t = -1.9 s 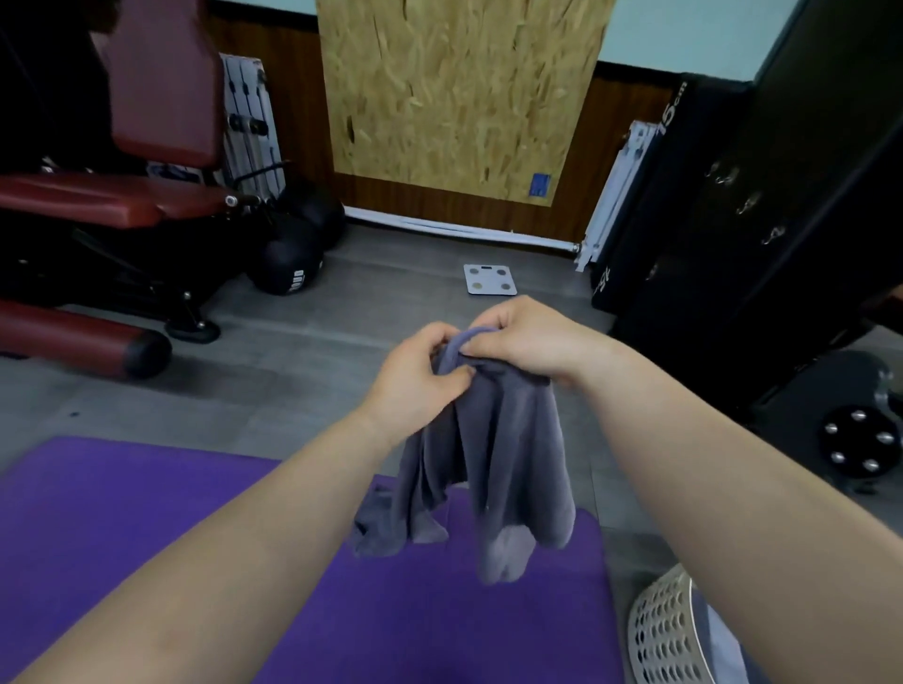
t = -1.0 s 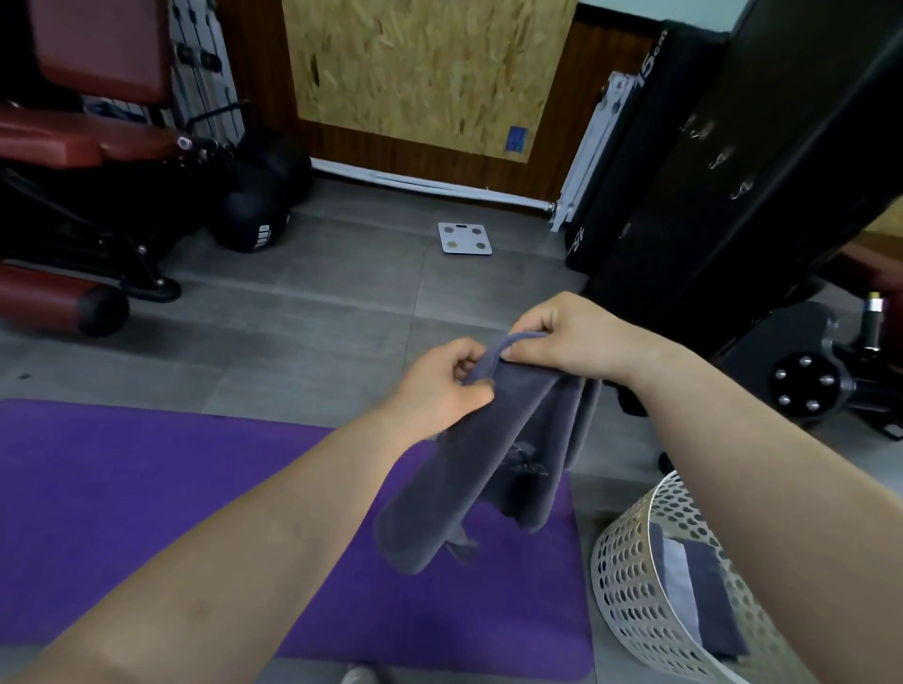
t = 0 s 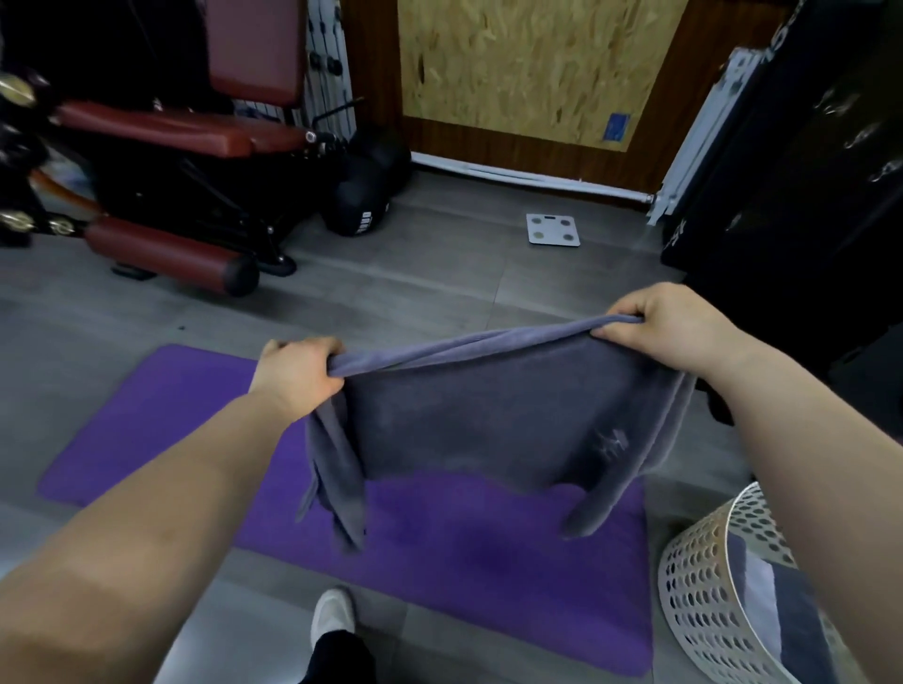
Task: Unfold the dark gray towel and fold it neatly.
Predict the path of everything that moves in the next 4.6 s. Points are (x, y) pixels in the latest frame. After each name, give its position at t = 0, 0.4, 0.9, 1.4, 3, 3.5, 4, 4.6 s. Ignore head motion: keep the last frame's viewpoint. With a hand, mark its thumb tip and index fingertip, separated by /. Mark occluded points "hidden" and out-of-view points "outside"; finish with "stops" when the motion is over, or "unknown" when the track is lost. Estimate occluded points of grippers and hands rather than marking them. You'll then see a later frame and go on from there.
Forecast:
dark gray towel: (487, 412) (374, 363) (340, 387) (332, 418) (382, 483) (367, 474) (370, 449) (377, 449)
left hand: (334, 364)/(337, 354) (276, 361)/(253, 341) (216, 387)/(225, 386) (246, 344)/(242, 342) (292, 478)/(293, 486) (264, 461)/(268, 463) (262, 385)/(274, 385) (276, 470)/(267, 464)
right hand: (587, 325)/(596, 343) (504, 294)/(507, 302) (466, 402)/(467, 403) (455, 397)/(466, 402) (378, 526)/(388, 520) (386, 507)/(385, 505) (414, 430)/(408, 427) (381, 487)/(389, 484)

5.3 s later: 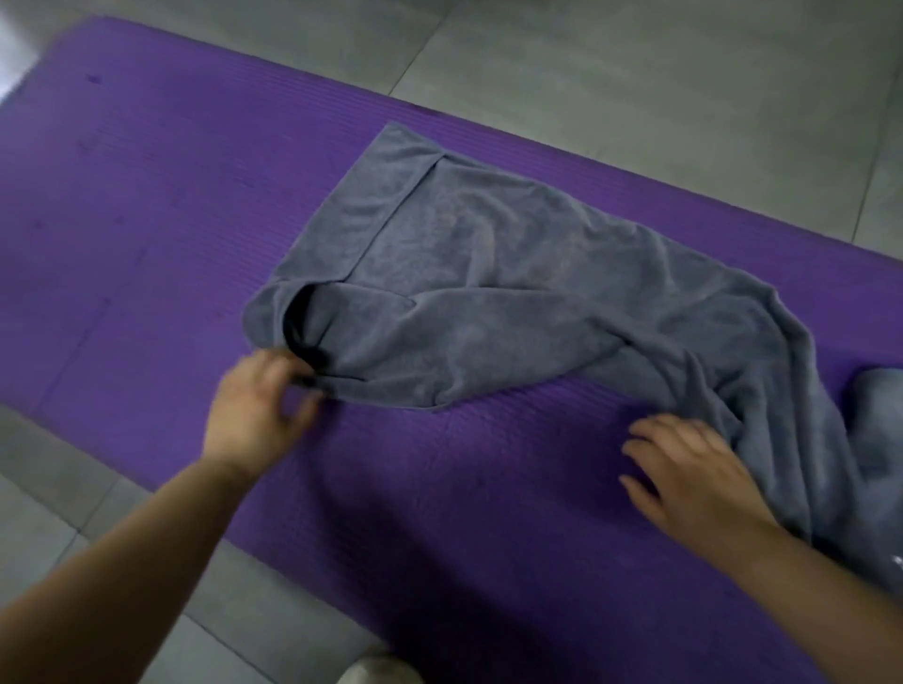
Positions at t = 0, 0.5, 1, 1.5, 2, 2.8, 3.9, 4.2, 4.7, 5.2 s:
dark gray towel: (607, 303) (631, 326) (619, 356) (693, 398) (822, 476) (741, 372) (729, 409) (695, 507) (690, 530) (760, 466)
left hand: (318, 386)/(306, 363) (349, 407)/(343, 401) (440, 466)/(457, 430) (822, 542)/(865, 486) (847, 568)/(838, 566) (763, 437)/(790, 418) (755, 542)/(760, 526) outside (724, 357)/(733, 328) (777, 287)/(775, 235)
right hand: (622, 449)/(629, 441) (734, 501)/(729, 472) outside outside outside outside outside outside outside outside

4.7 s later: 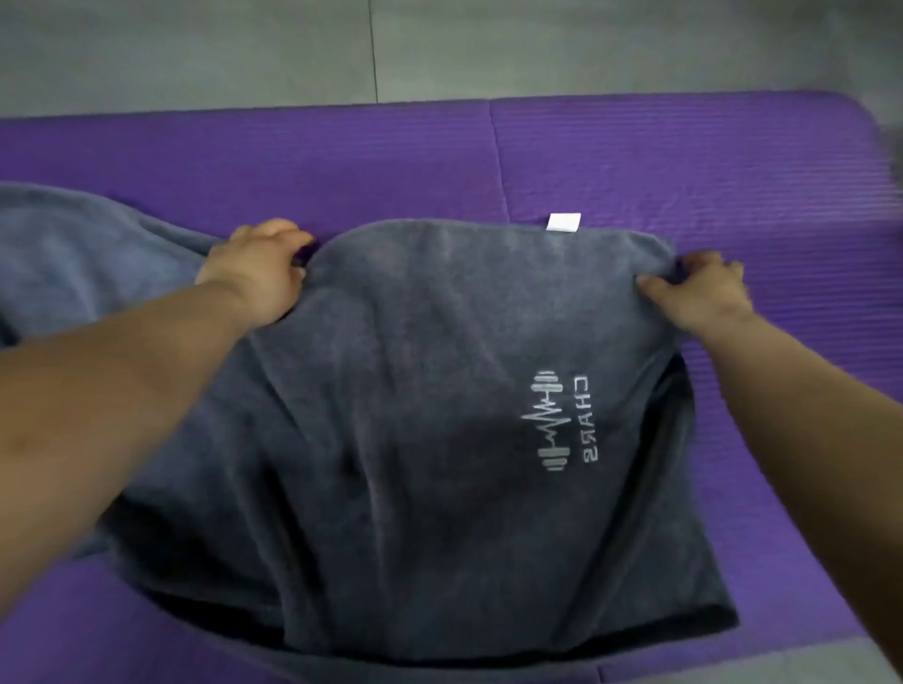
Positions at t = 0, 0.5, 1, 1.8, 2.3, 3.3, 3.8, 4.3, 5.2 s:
dark gray towel: (353, 437) (375, 344) (328, 352) (284, 355) (62, 404) (165, 387) (152, 368) (63, 400) (269, 384)
left hand: (297, 260)/(305, 227) (279, 169)/(248, 116) (327, 553)/(339, 525) outside outside outside outside outside outside
right hand: (648, 270)/(689, 260) (690, 177)/(743, 148) (714, 483)/(732, 492) (195, 442)/(143, 376) (79, 458)/(104, 400) (47, 352)/(105, 308) (73, 357)/(102, 306) (75, 379)/(89, 310) outside

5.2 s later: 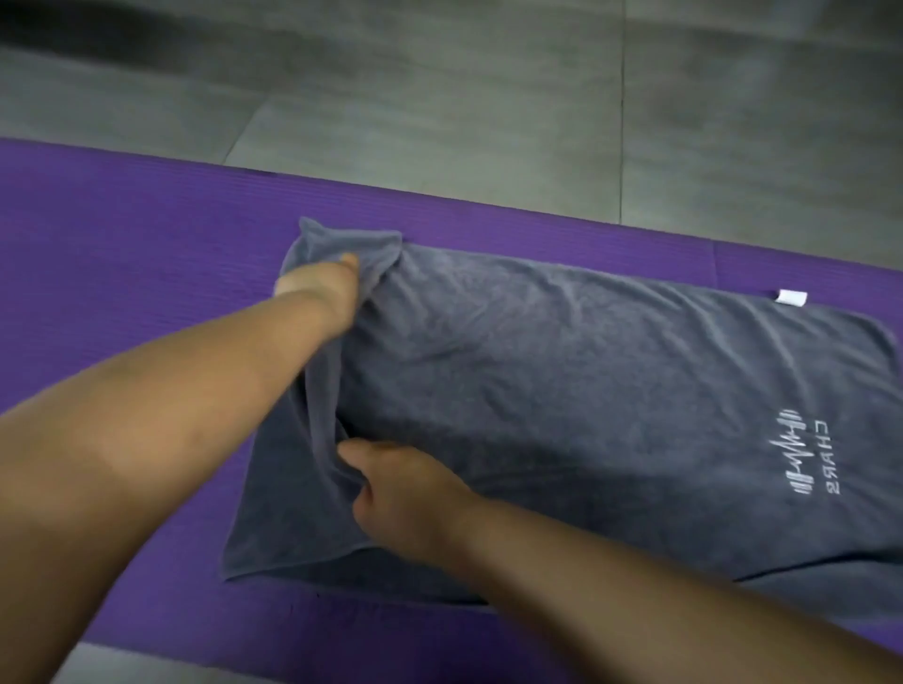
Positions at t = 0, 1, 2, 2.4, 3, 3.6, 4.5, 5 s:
dark gray towel: (564, 416) (674, 428) (664, 447) (673, 455) (697, 447) (778, 421) outside (650, 34)
left hand: (343, 284)/(330, 263) (753, 637)/(747, 567) (615, 658)/(653, 630) outside (595, 606)/(618, 601) (592, 408)/(604, 391) unknown
right hand: (360, 471)/(342, 463) outside/(902, 544) outside outside outside outside unknown

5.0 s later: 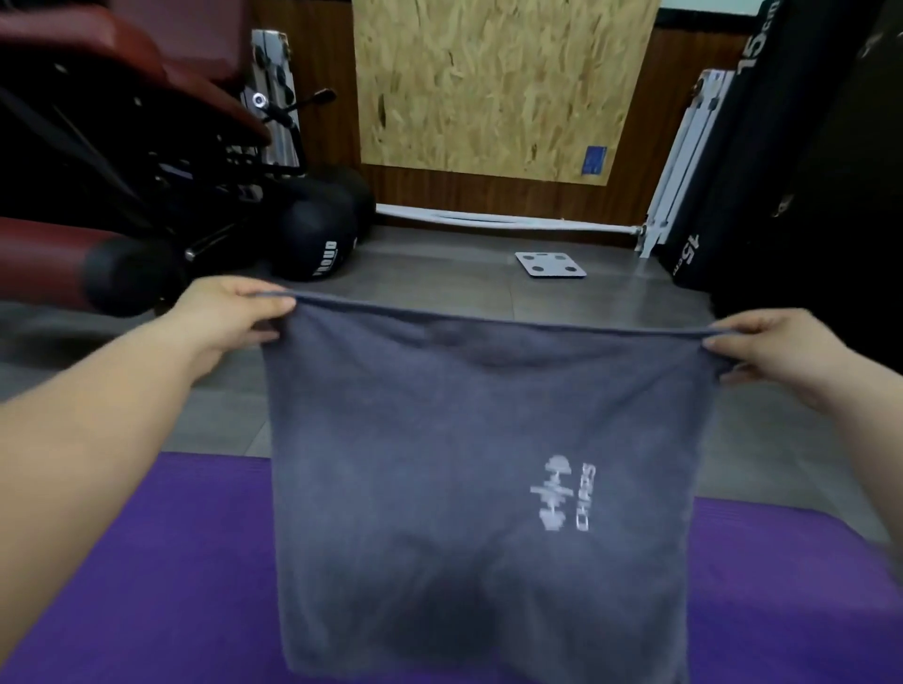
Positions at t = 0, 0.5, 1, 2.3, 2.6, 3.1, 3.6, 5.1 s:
dark gray towel: (487, 494) (520, 499) outside outside (418, 674) (413, 666) (408, 665) (425, 669)
left hand: (293, 306)/(293, 295) (322, 515)/(343, 507) outside (430, 652)/(435, 634) (369, 649)/(361, 664) (387, 551)/(395, 516) outside/(380, 632) (375, 574)/(363, 553)
right hand: (701, 350)/(691, 334) (794, 608)/(774, 575) outside outside outside outside outside (496, 586)/(499, 570)

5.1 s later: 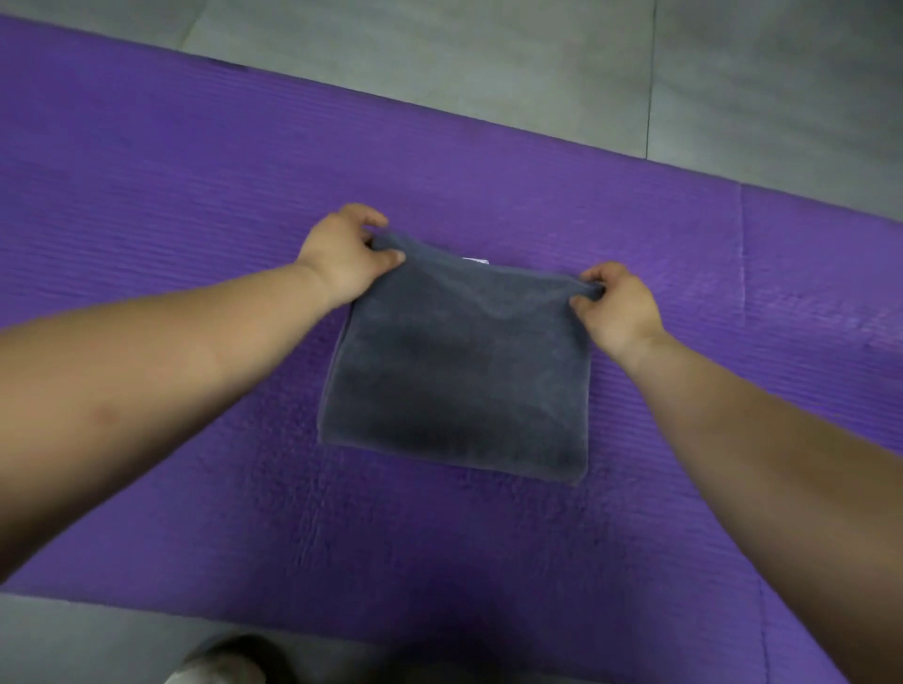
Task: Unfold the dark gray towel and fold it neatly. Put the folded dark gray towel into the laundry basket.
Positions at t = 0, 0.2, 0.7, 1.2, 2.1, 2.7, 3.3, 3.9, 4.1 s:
dark gray towel: (463, 364) (463, 366) (462, 361) (456, 423) (453, 364) (453, 359) (451, 410) hidden hidden
left hand: (400, 247)/(381, 219) (383, 271)/(354, 229) (341, 436)/(383, 342) (331, 471)/(351, 430) (349, 300)/(332, 304) (389, 354)/(389, 362) (379, 349)/(380, 349) unknown
right hand: (576, 288)/(580, 270) (563, 291)/(586, 254) (578, 512)/(554, 400) (576, 480)/(567, 445) (508, 360)/(520, 324) (507, 376)/(523, 339) (510, 463)/(530, 454) unknown

